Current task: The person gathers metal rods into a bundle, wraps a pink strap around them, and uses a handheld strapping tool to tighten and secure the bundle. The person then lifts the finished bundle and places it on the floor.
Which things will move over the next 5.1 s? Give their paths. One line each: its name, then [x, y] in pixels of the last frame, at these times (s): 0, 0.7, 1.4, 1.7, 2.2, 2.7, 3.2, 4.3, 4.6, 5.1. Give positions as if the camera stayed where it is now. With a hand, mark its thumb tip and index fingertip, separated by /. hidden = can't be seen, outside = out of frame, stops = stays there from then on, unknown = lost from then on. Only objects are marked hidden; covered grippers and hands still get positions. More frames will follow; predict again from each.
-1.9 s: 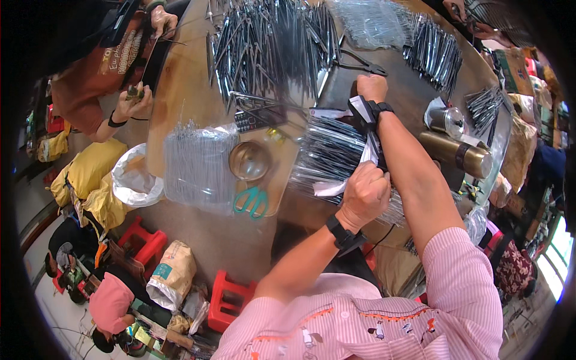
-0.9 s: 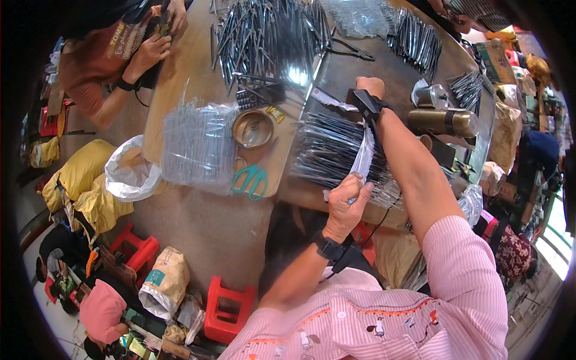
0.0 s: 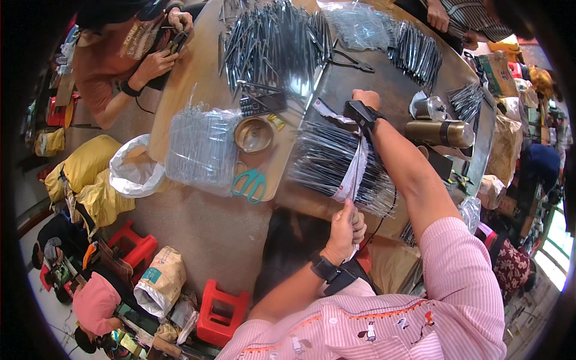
bundle of metal rods: [344, 166] [342, 175] [343, 184] [338, 191] [336, 195] [340, 188] [340, 189] [334, 199] [333, 201] [338, 188]
pale pink strap: [356, 167] [351, 176] [349, 184] [342, 192] [341, 196] [349, 191] [346, 191] [337, 199] [338, 202] [326, 172]
left hand: [349, 198]/[350, 224] [338, 209]/[341, 221] [328, 222]/[321, 226] [318, 226]/[315, 232] [323, 220]/[321, 222] [321, 221]/[321, 221] [304, 237]/[313, 230] [309, 226]/[315, 222] [300, 236]/[304, 232] [299, 200]/[289, 216]
right hand: [353, 95]/[355, 97] [344, 101]/[347, 104] [361, 117]/[363, 123] [343, 150]/[346, 149] [343, 156]/[350, 159] [361, 152]/[369, 154] [418, 180]/[425, 189] [350, 160]/[353, 164] [354, 165]/[351, 168] [361, 183]/[347, 178]

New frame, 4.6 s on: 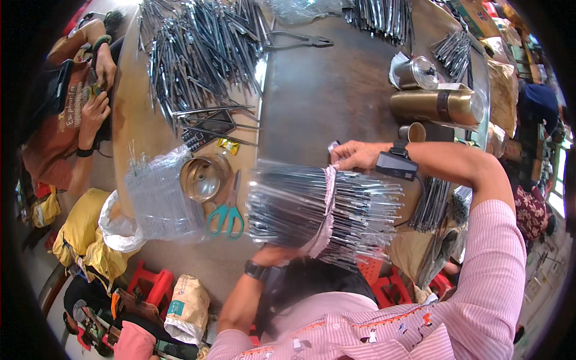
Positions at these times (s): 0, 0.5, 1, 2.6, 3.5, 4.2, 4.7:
bundle of metal rods: [322, 212] [319, 210] [337, 202] [352, 214] [345, 214] stops
pale pink strap: [328, 212] [299, 195] [315, 178] [354, 200] [350, 204] [353, 206] [353, 201]
left hand: [297, 254]/[301, 249] [275, 239]/[269, 257] [301, 215]/[308, 240] [359, 211]/[352, 214] [346, 219]/[339, 221] [346, 223]/[351, 213] [340, 215]/[336, 207]
right hand: [335, 170]/[333, 171] [347, 194]/[329, 191] [354, 204]/[334, 194] [319, 256]/[315, 265] [357, 220]/[360, 212] [362, 229]/[363, 227] [363, 226]/[363, 222]

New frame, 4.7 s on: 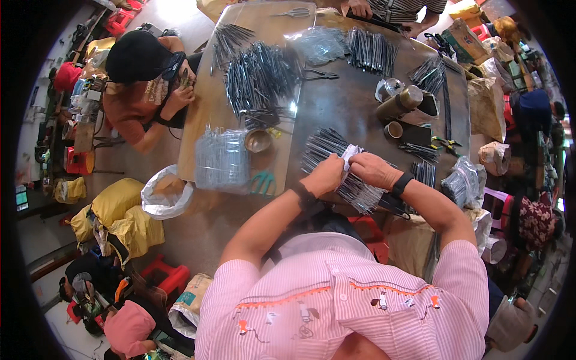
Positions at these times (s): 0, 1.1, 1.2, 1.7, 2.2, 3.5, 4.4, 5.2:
left hand: [342, 173]/[339, 169] [344, 169]/[348, 174] [346, 172]/[347, 178] [346, 178]/[345, 182] [344, 175]/[344, 172] [346, 172]/[343, 171] [347, 169]/[350, 165] [350, 171]/[348, 167]
right hand: [355, 173]/[355, 169] [358, 163]/[361, 160] [358, 163]/[361, 158] [349, 161]/[352, 161] [348, 169]/[347, 165] [352, 170]/[352, 154] [353, 169]/[359, 161] [354, 170]/[358, 164]

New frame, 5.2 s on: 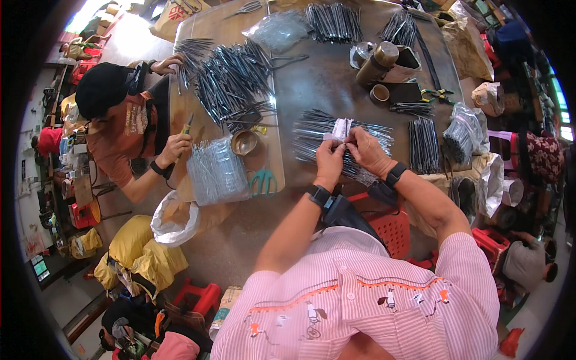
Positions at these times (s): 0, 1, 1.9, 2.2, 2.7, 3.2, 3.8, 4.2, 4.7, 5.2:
bundle of metal rods: [343, 145] [342, 145] [342, 144] [342, 145] [341, 145] [341, 147] [350, 131] [352, 127] [355, 150] [350, 151]
pale pink strap: [341, 133] [341, 134] [341, 134] [340, 138] [339, 140] [346, 149] [359, 133] [362, 129] [363, 154] [357, 155]
left hand: [345, 147]/[342, 143] [340, 142]/[343, 149] [340, 144]/[342, 148] [335, 144]/[335, 142] [335, 160]/[327, 162] [336, 169]/[339, 161] [348, 160]/[344, 152] [349, 147]/[352, 142] [348, 163]/[337, 159] [340, 165]/[341, 155]
right hand: [349, 145]/[351, 137] [347, 149]/[351, 148] [347, 150]/[352, 147] [350, 151]/[356, 147] [354, 147]/[357, 134] [343, 145]/[345, 112] [359, 107]/[350, 112] [357, 109]/[348, 103] [373, 132]/[361, 131] [371, 137]/[360, 127]

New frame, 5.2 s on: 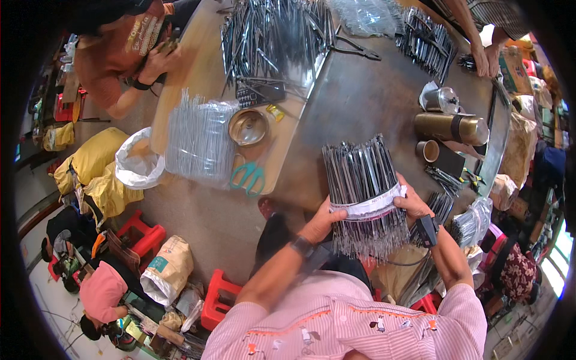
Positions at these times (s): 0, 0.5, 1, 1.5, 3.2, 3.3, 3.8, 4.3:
bundle of metal rods: [364, 197] [308, 247] [227, 246] [231, 227] [254, 221] [252, 215] [255, 220] [262, 214]
pale pink strap: [370, 206] [319, 263] [227, 235] [225, 215] [249, 213] [246, 206] [250, 211] [253, 206]
left hand: [347, 214]/[351, 191] [267, 287]/[279, 243] [198, 267]/[212, 257] [203, 234]/[218, 230] [230, 224]/[242, 223] [230, 221]/[242, 222] [234, 225]/[243, 223] [226, 242]/[237, 241]
right hand: [397, 202]/[387, 171] [308, 298]/[330, 225] [208, 250]/[219, 233] [214, 216]/[221, 218] [249, 207]/[250, 214] [246, 201]/[248, 206] [249, 209]/[248, 215] [274, 188]/[279, 200]

